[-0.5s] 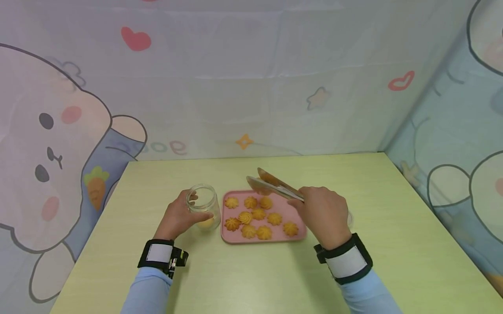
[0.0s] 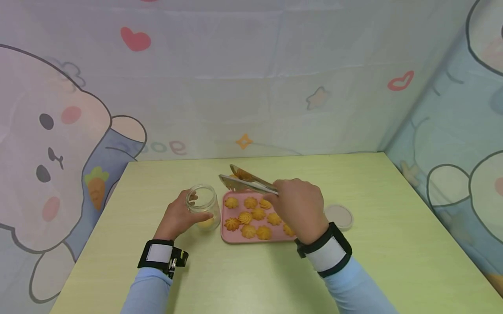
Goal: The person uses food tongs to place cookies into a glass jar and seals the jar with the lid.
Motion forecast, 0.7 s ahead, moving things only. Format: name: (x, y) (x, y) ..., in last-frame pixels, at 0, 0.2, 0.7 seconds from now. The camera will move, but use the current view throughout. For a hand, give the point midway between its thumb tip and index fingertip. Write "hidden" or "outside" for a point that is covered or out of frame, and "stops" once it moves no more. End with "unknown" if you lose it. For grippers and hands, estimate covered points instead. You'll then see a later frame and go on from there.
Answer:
metal food tongs: (251, 183) (239, 183) (220, 188)
golden flower-shaped cookie: (233, 179) (221, 180) (202, 186)
right hand: (275, 198) (267, 198) (250, 201)

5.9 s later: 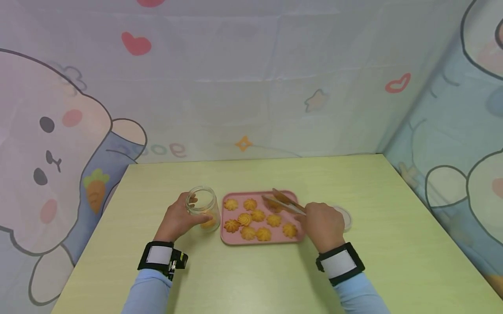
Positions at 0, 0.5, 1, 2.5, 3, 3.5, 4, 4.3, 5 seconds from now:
metal food tongs: (288, 204) (287, 203) (287, 200) (259, 183) (238, 184) (222, 188) (220, 188) (224, 187) (241, 182)
golden flower-shaped cookie: (275, 201) (275, 199) (273, 196) (241, 179) (220, 179) (204, 186) (204, 205) (208, 218) hidden
right hand: (305, 215) (305, 215) (304, 212) (281, 198) (265, 199) (250, 202) (248, 202) (252, 201) (267, 198)

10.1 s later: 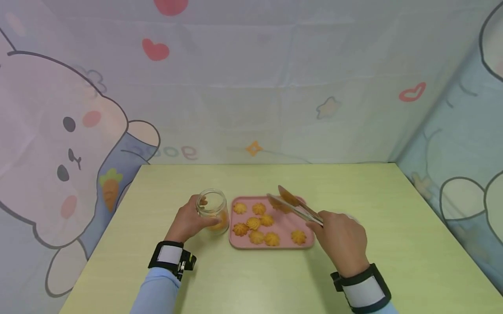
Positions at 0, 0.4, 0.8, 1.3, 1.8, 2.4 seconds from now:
metal food tongs: (299, 208) (291, 202) (277, 195) (261, 191) (239, 191) (236, 189)
golden flower-shaped cookie: (281, 201) (271, 195) (258, 189) (243, 186) (222, 187) (217, 222)
right hand: (314, 219) (307, 214) (294, 204) (282, 206) (265, 206) (262, 206)

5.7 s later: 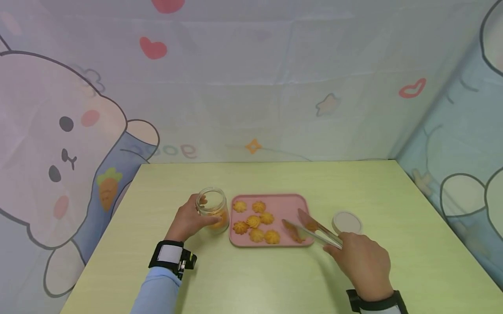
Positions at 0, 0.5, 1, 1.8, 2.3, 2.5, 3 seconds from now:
metal food tongs: (317, 232) (318, 233) (311, 225) (306, 218) (300, 209) (294, 204) (272, 190)
golden flower-shaped cookie: (299, 235) (305, 231) (300, 219) (293, 213) (285, 203) (278, 197) (255, 183)
right hand: (332, 245) (332, 246) (324, 238) (320, 227) (315, 220) (309, 216) (289, 199)

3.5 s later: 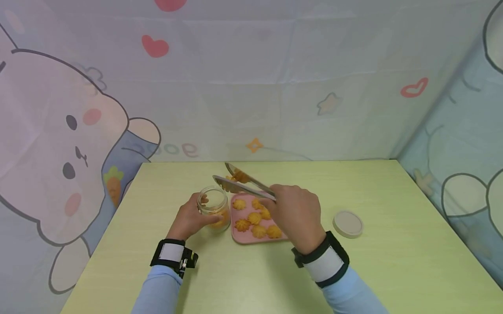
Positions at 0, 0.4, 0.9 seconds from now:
metal food tongs: (248, 184) (230, 188) (240, 185)
golden flower-shaped cookie: (231, 180) (214, 185) (219, 216)
right hand: (271, 199) (258, 202) (266, 200)

